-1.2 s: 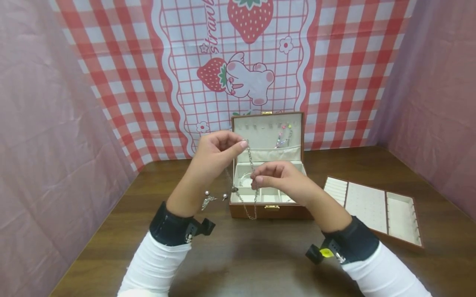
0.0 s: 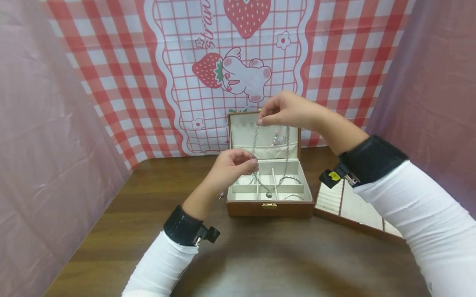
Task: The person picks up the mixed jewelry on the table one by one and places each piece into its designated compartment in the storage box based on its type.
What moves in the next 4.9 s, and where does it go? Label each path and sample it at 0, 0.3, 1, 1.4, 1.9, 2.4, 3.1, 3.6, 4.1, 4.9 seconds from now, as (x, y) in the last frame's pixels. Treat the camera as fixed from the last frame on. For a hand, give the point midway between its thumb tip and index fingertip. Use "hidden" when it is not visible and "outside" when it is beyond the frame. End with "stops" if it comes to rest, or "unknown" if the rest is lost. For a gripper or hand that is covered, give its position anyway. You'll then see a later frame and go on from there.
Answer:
thick silver chain necklace: (269, 161) (272, 155) (269, 131) (265, 133) (263, 139) (262, 144) (266, 144) (266, 145) (266, 145) (267, 134)
left hand: (261, 162) (259, 160) (236, 188) stops
right hand: (264, 125) (264, 120) (263, 87) (262, 94) (260, 109) (264, 121) (272, 119) (276, 132) (280, 145) (264, 155)

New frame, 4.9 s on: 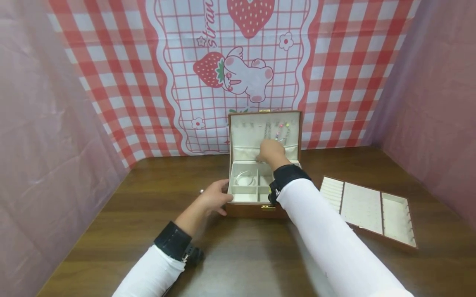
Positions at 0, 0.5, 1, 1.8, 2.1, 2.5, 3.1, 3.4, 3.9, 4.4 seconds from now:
left hand: (237, 189) (237, 189) (237, 188) (236, 189) (234, 190) (237, 177) (258, 151) (263, 140) (260, 140) (258, 149)
right hand: (264, 156) (263, 155) (266, 156) (270, 150) (272, 143) (272, 136) (273, 133) (275, 131) (272, 125) (267, 120)

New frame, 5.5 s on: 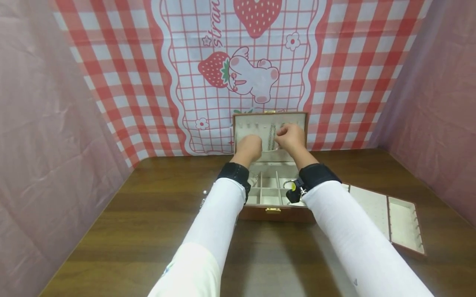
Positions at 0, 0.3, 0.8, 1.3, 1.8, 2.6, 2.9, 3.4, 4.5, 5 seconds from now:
left hand: (261, 151) (260, 151) (261, 151) (265, 150) (266, 154) (245, 176) (236, 182) (222, 183) (211, 198) (208, 197)
right hand: (282, 137) (284, 140) (283, 141) (282, 144) (281, 151) (273, 176) (266, 189) (256, 195) (253, 202) (254, 202)

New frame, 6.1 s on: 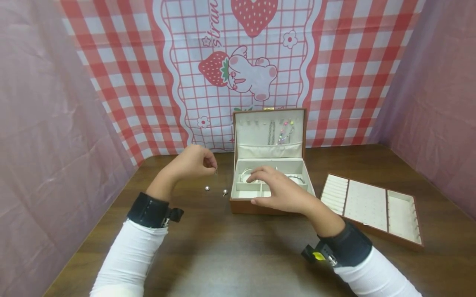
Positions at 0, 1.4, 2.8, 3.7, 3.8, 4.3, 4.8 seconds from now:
thin silver pendant necklace: (216, 177) (261, 182) (267, 196) (261, 190) (260, 192) (247, 192) (254, 191)
left hand: (219, 170) (260, 168) (272, 173) (264, 161) (264, 162) (264, 169) (259, 174)
right hand: (254, 191) (269, 166) (273, 166) (273, 165) (271, 168) (274, 171) (286, 164)

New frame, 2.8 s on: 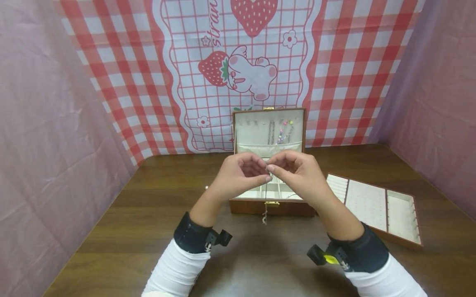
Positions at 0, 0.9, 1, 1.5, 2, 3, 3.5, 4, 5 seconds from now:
thin silver pendant necklace: (266, 196) (260, 191) (259, 192) (245, 192) (252, 191) (260, 202) (259, 200) (252, 171) (247, 140)
left hand: (271, 173) (264, 161) (264, 162) (263, 169) (258, 174) (266, 177) (262, 174) (261, 145) (257, 107)
right hand: (272, 165) (273, 165) (270, 168) (273, 171) (285, 164) (271, 176) (273, 176) (276, 174) (314, 168)

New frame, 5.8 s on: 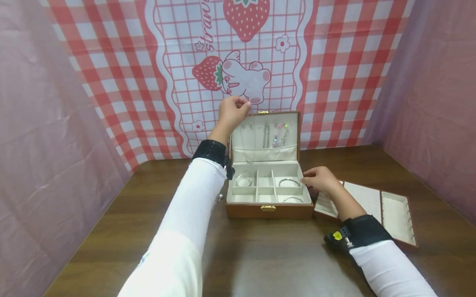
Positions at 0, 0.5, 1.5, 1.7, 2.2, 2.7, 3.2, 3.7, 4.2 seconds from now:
thin silver pendant necklace: (249, 132) (251, 139) (252, 144) (252, 144) (252, 143) (252, 136) stops
left hand: (254, 105) (253, 110) (251, 125) (250, 129) (249, 137) (253, 155) stops

